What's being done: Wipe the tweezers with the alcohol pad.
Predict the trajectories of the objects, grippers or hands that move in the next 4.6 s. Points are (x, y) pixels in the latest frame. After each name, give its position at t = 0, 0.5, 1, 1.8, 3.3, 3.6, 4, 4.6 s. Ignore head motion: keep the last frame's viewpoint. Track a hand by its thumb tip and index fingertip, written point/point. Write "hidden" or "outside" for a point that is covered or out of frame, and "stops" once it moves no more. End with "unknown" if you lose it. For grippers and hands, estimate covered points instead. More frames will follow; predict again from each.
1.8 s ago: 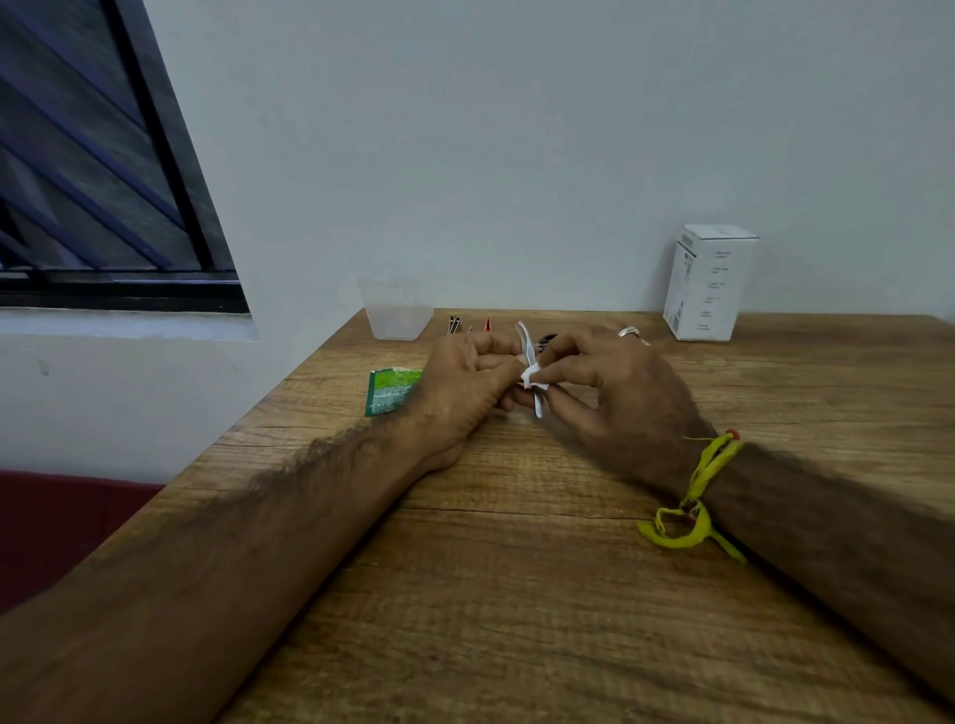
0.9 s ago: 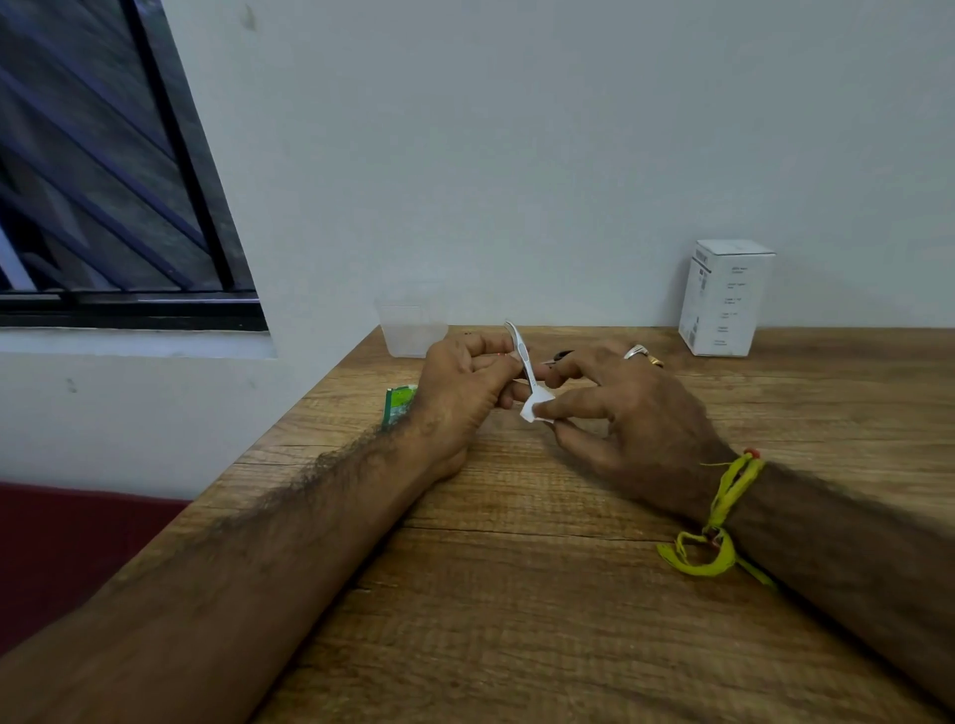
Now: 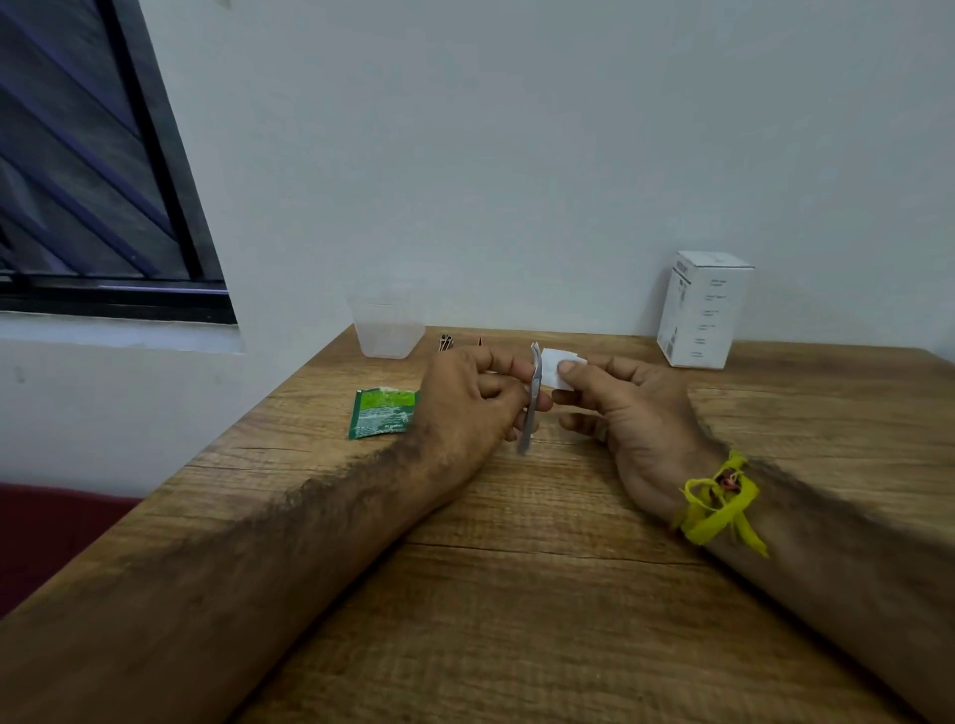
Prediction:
silver metal tweezers: (533, 399) (534, 405) (534, 405) (574, 376) (547, 374) (548, 379) (563, 382) (559, 381)
white alcohol pad: (560, 369) (555, 371) (554, 371) (588, 358) (583, 354) (587, 353) (588, 358) (574, 359)
left hand: (519, 392)/(531, 380) (528, 395)/(532, 387) (525, 390)/(515, 368) (557, 414)/(553, 406) (550, 407)/(542, 402) (545, 403)/(540, 368) (550, 412)/(548, 382) (555, 414)/(554, 379)
right hand: (562, 367)/(557, 368) (552, 371)/(541, 376) (556, 371)/(534, 374) (575, 347)/(583, 361) (585, 348)/(590, 356) (588, 356)/(589, 354) (582, 357)/(582, 359) (576, 354)/(564, 359)

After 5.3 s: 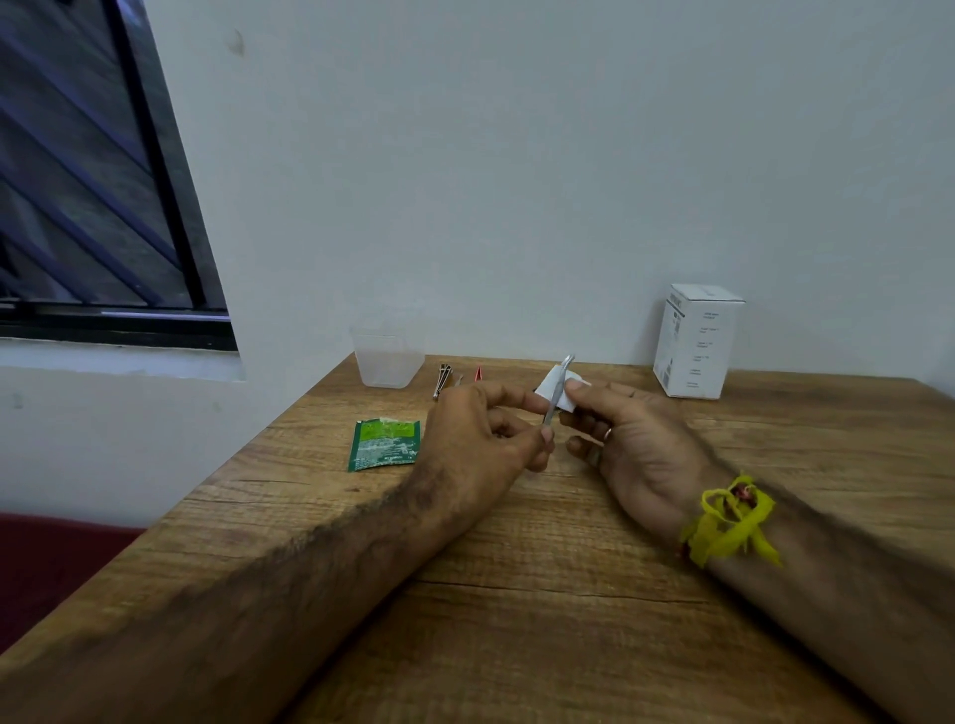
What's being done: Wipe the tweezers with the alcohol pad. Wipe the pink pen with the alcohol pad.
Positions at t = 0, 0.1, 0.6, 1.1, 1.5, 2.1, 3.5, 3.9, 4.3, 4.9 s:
silver metal tweezers: (557, 396) (561, 405) (555, 414) (522, 399) (504, 386) (379, 281) (397, 374) stops
white alcohol pad: (558, 388) (571, 377) (609, 365) (558, 393) (561, 384) (508, 374) (604, 348) (602, 351) (589, 344) (518, 355)
pink pen-like tweezers: (479, 376) (479, 376) (479, 376) (479, 376) (479, 376) (479, 376) hidden (505, 356) (532, 409) (518, 415)
left hand: (549, 437)/(542, 407) (552, 444)/(542, 404) (550, 451)/(548, 428) (517, 432)/(514, 420) (500, 404)/(498, 408) (366, 292)/(364, 289) (486, 368)/(478, 361) (499, 361)/(488, 363) (538, 429)/(530, 409) (535, 440)/(526, 402)
right hand: (567, 382)/(558, 385) (578, 375)/(570, 376) (616, 363)/(614, 365) (571, 395)/(567, 391) (568, 380)/(567, 382) (511, 371)/(514, 376) (612, 343)/(611, 346) (608, 347)/(607, 352) (594, 343)/(593, 345) (529, 353)/(527, 356)

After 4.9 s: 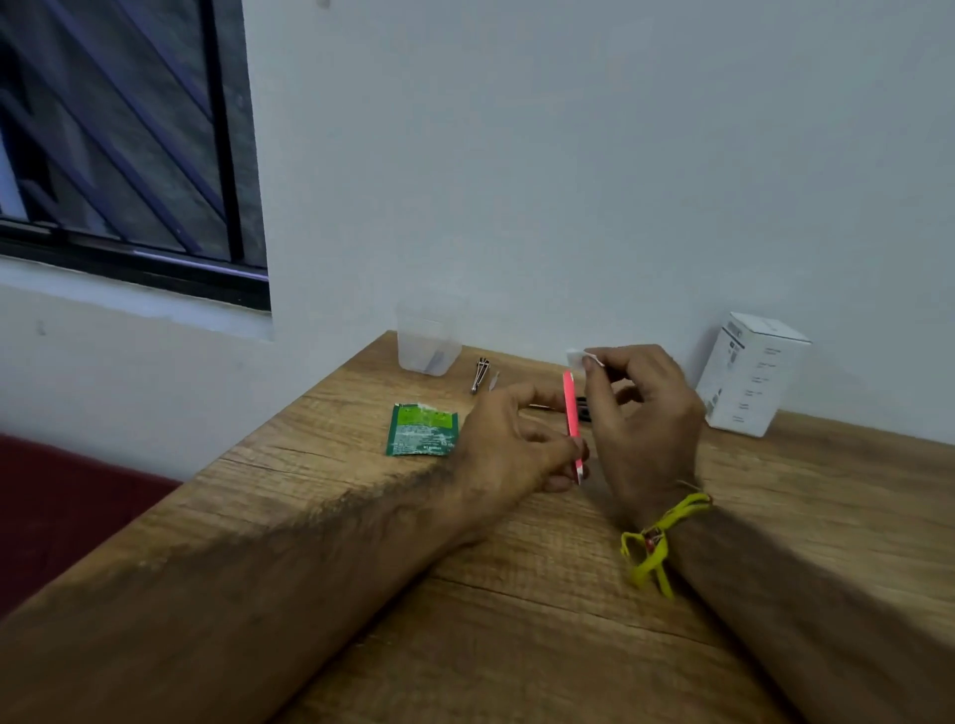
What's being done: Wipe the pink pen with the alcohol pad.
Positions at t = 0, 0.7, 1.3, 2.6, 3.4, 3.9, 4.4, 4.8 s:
white alcohol pad: (580, 361) (554, 379) (554, 382) (562, 406) (542, 415) (535, 433) (532, 430) (589, 377)
pink pen-like tweezers: (573, 424) (562, 424) (561, 421) (566, 412) (545, 418) (528, 398) (517, 388) (528, 405)
left hand: (587, 452)/(580, 411) (582, 448)/(573, 406) (579, 445)/(571, 404) (574, 455)/(566, 396) (545, 390)/(538, 399) (520, 372)/(520, 388) (508, 358)/(507, 375) (523, 383)/(531, 397)
right hand: (592, 362)/(589, 364) (571, 391)/(563, 378) (571, 399)/(559, 384) (575, 417)/(564, 408) (562, 432)/(548, 422) (553, 444)/(537, 433) (551, 443)/(538, 431) (598, 382)/(592, 374)

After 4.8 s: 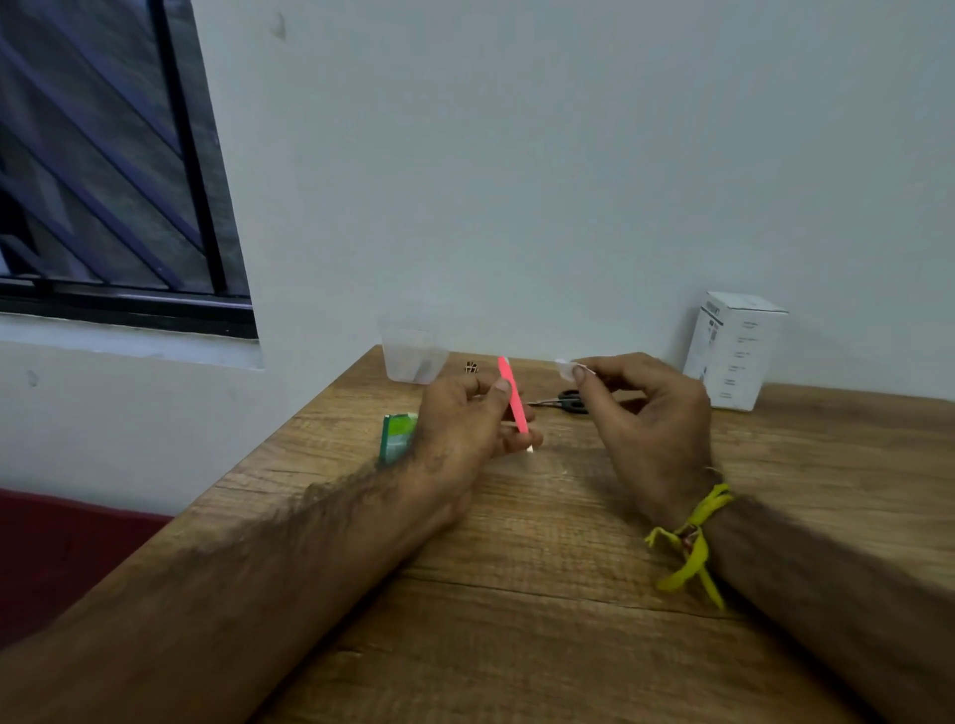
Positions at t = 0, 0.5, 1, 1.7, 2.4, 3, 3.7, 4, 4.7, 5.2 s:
white alcohol pad: (570, 369) (571, 376) (549, 376) (545, 380) (545, 386) (543, 402) (538, 413) (532, 418) (528, 433) (520, 431)
pink pen-like tweezers: (515, 403) (549, 421) (557, 433) (553, 433) (548, 427) (551, 425) (541, 420) (532, 419) (516, 403) (504, 395)
left hand: (507, 381)/(518, 395) (547, 410)/(561, 399) (559, 413)/(568, 416) (552, 412)/(561, 415) (545, 412)/(549, 410) (554, 441)/(559, 407) (547, 455)/(549, 407) (526, 386)/(537, 406) (503, 376)/(516, 396) (487, 366)/(506, 386)
right hand: (580, 373)/(573, 366) (584, 369)/(579, 364) (559, 386)/(555, 382) (558, 396)/(547, 383) (564, 397)/(552, 390) (558, 408)/(543, 400) (550, 423)/(538, 412) (548, 432)/(540, 423) (541, 443)/(527, 437) (531, 443)/(523, 437)

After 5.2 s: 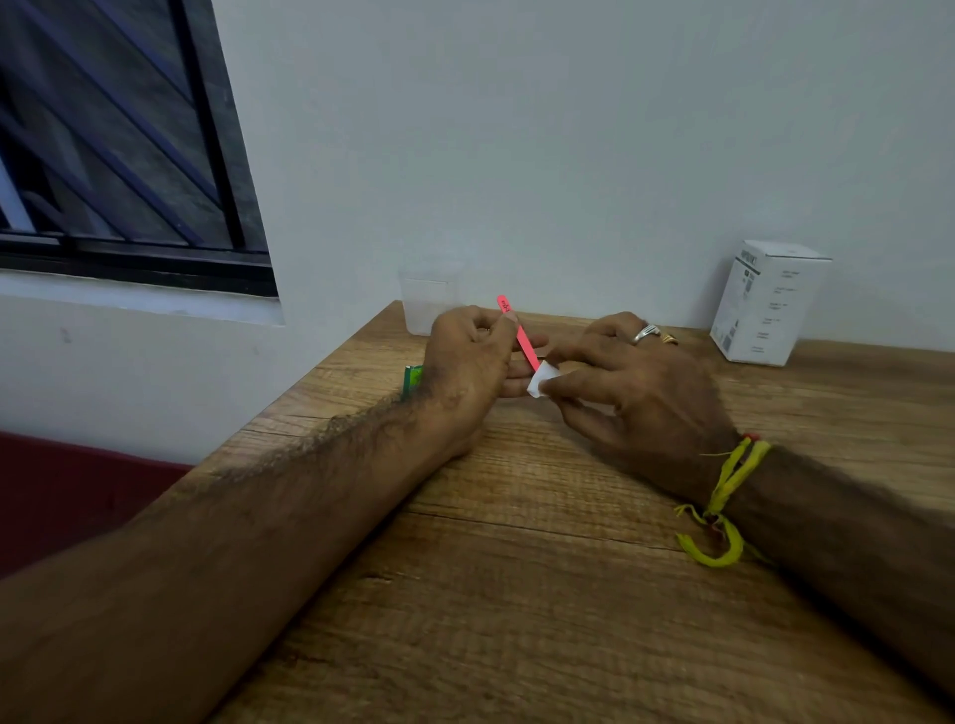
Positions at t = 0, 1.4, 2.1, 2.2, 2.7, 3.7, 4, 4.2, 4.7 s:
white alcohol pad: (542, 381) (569, 377) (561, 385) (557, 388) (564, 377) (581, 347) (545, 381) (554, 372) (564, 354)
pink pen-like tweezers: (525, 345) (538, 344) (543, 358) (543, 360) (552, 363) (537, 359) stops
left hand: (508, 315)/(527, 336) (520, 324)/(526, 325) (528, 335)/(525, 334) (530, 338)/(526, 336) (540, 342)/(531, 340) (515, 336)/(518, 349) (522, 338)/(519, 349) (533, 331)/(524, 336) (528, 326)/(517, 325)
right hand: (553, 392)/(545, 386) (567, 365)/(562, 373) (563, 371)/(552, 393) (567, 374)/(551, 396) (571, 368)/(563, 388) (591, 339)/(576, 355) (556, 362)/(542, 375) (565, 354)/(550, 370) (573, 345)/(563, 343)

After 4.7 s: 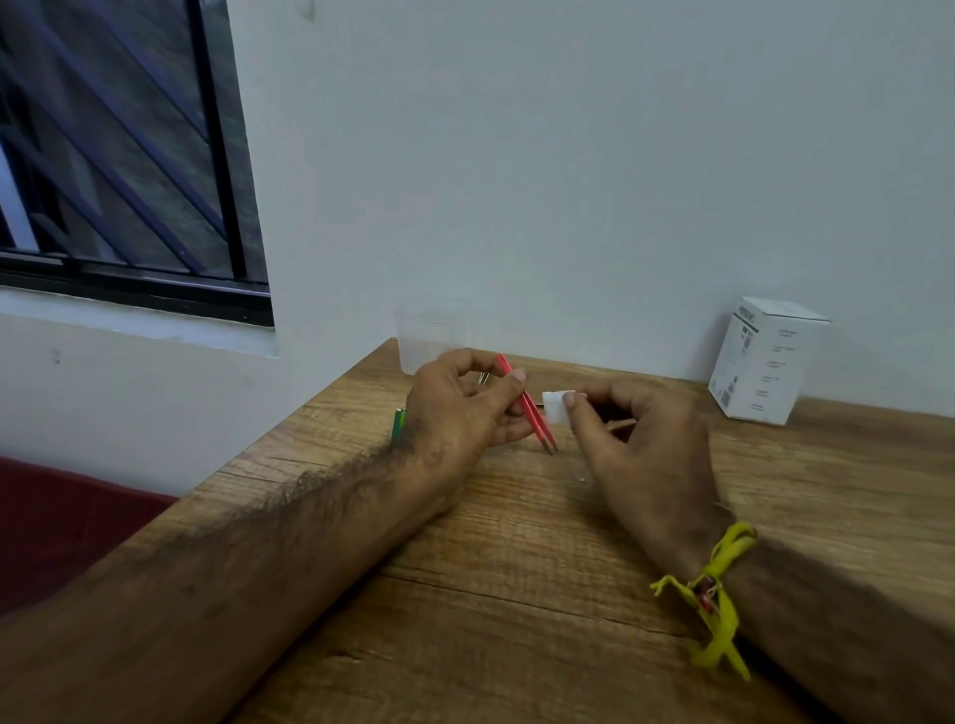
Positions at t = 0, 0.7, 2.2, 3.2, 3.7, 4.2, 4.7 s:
white alcohol pad: (560, 406) (557, 418) (550, 421) (552, 420) (552, 436) (553, 431) (551, 427)
pink pen-like tweezers: (527, 403) (528, 400) (528, 381) (529, 387) (531, 398) (542, 404) (544, 404)
left hand: (523, 374)/(512, 373) (518, 376)/(513, 372) (525, 382)/(524, 377) (534, 391)/(526, 379) (517, 370)/(526, 393) (541, 384)/(545, 403) (537, 381)/(545, 403)
right hand: (569, 398)/(559, 395) (561, 403)/(555, 410) (567, 403)/(564, 400) (554, 417)/(547, 424) (552, 417)/(545, 424) (561, 411)/(549, 422) (556, 410)/(547, 421)

